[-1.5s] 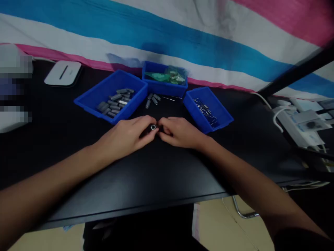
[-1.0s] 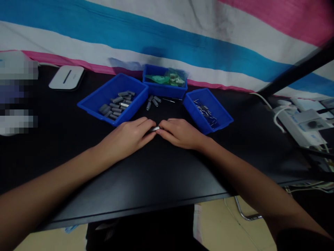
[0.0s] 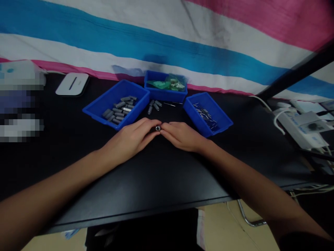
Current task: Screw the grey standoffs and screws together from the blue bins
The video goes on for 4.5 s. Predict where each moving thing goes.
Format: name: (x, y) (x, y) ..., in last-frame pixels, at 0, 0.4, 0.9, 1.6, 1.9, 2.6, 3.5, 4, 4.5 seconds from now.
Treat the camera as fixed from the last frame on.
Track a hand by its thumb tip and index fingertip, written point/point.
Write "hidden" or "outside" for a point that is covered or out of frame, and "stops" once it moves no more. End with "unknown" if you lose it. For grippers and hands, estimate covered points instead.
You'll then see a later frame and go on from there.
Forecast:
grey metal standoff: (158, 128) (156, 132) (156, 131) (162, 133) (159, 132) (160, 135) (159, 130) (144, 114) hidden
left hand: (157, 135)/(161, 125) (155, 136)/(154, 132) (156, 136)/(152, 135) (157, 138)/(163, 131) (156, 137)/(154, 135) (158, 139)/(162, 133) (155, 133)/(153, 134) (142, 121)/(138, 116) (128, 108)/(125, 110)
right hand: (161, 134)/(163, 137) (161, 136)/(160, 136) (159, 135)/(161, 134) (162, 138)/(166, 137) (162, 135)/(165, 135) (161, 138)/(164, 138) (161, 134)/(158, 132) (158, 132)/(153, 118) (158, 127)/(158, 111)

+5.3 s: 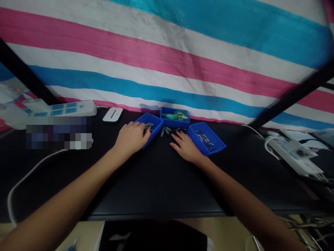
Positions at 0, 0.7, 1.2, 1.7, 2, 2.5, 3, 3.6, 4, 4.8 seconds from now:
grey metal standoff: (167, 131) (167, 131) hidden hidden hidden (172, 140) (170, 145) (169, 147) (170, 149) (174, 151)
left hand: (149, 129)/(143, 131) (172, 164)/(166, 165) (171, 162)/(165, 164) (170, 160)/(165, 163) (170, 160)/(165, 163) (170, 160)/(165, 162) (168, 152)/(166, 150) (168, 151)/(165, 151) (168, 152)/(168, 150) (171, 155)/(173, 150)
right hand: (171, 144)/(171, 134) (170, 142)/(170, 130) (168, 147)/(164, 134) (167, 146)/(164, 133) (167, 149)/(163, 137) (174, 142)/(170, 136) (172, 148)/(169, 145) (171, 149)/(169, 146) (170, 151)/(173, 152) (170, 153)/(175, 154)

